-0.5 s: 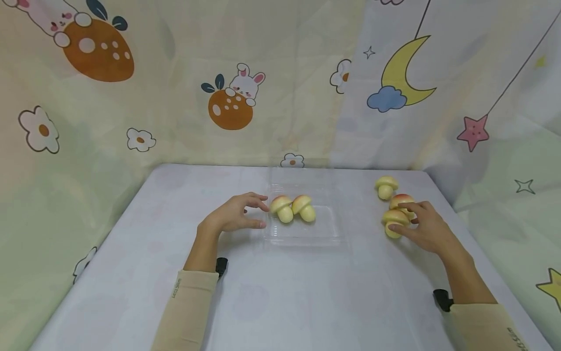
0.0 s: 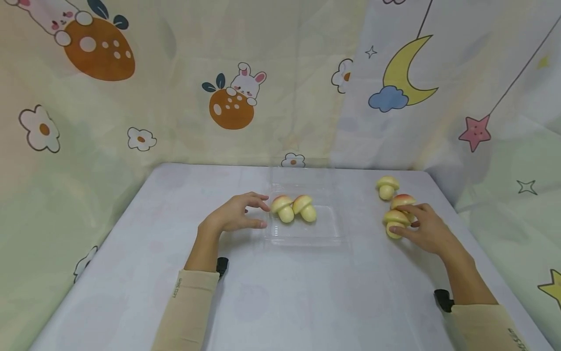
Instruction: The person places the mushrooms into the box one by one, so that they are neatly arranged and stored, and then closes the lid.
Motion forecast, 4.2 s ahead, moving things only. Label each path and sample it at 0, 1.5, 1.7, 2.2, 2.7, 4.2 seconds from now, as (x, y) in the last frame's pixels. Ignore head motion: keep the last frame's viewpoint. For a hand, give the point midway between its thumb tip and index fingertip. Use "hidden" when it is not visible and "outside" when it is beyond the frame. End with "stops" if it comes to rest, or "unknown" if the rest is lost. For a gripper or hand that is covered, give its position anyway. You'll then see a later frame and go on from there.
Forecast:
yellow toy mushroom with red-tipped cap: (395, 223) (390, 219) (387, 217) (378, 212) (370, 207) (344, 195)
right hand: (399, 219) (391, 218) (389, 216) (379, 210) (372, 204) (347, 194)

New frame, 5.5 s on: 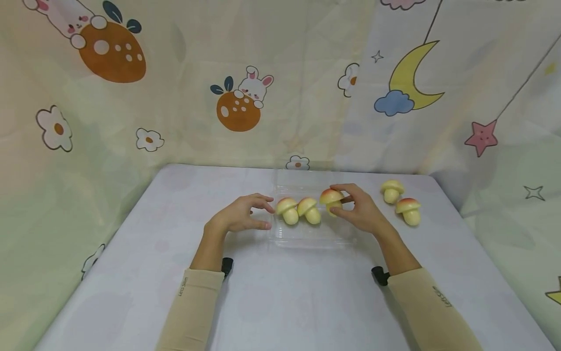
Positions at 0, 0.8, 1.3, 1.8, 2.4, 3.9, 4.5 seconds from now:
right hand: (334, 199) (331, 205) (330, 207) (329, 207) (331, 204) (340, 200) (357, 199)

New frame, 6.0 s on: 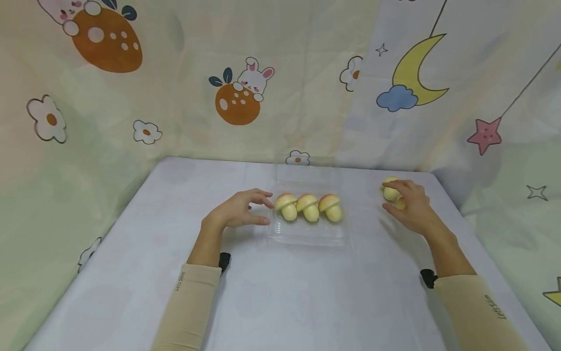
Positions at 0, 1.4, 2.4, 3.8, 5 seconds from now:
yellow toy mushroom with red-tipped cap: (404, 205) (404, 205) (406, 207) (397, 204) (380, 195)
right hand: (388, 196) (405, 201) (407, 205) (401, 200) (383, 194)

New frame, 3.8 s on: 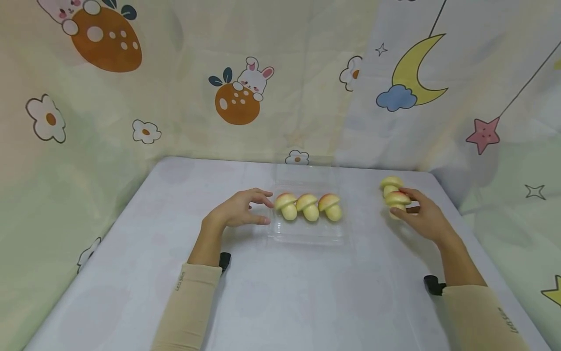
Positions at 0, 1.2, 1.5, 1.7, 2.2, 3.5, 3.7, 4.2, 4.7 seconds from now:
yellow toy mushroom with red-tipped cap: (397, 203) (380, 195) (374, 193) (369, 193) (357, 194) (322, 196) (318, 200) (310, 208) (304, 217)
right hand: (401, 200) (383, 193) (377, 192) (373, 192) (360, 193) (323, 196) (319, 199) (311, 208) (303, 219)

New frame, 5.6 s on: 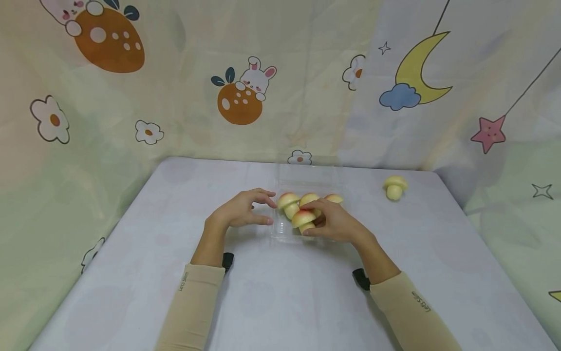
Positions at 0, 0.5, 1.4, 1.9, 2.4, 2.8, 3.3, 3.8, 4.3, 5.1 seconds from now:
right hand: (304, 223) (305, 225) (315, 215) (329, 204) (339, 194) (349, 189) (367, 188) (377, 189) (390, 187) (393, 186)

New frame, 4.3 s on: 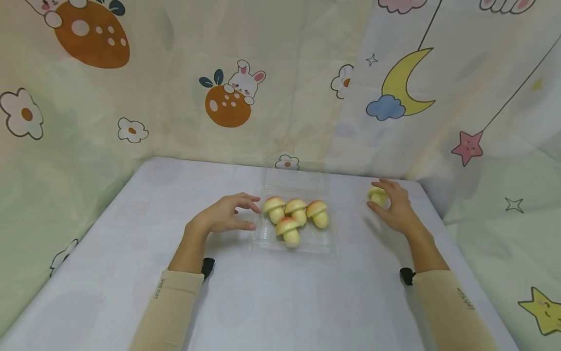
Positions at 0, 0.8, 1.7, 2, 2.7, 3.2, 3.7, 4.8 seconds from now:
pale yellow toy mushroom: (378, 196) (378, 196) (371, 199) (370, 200) (366, 201) (361, 203) (352, 203) (331, 206)
right hand: (374, 195) (378, 193) (373, 197) (372, 201) (371, 198) (366, 201) (359, 203) (340, 208)

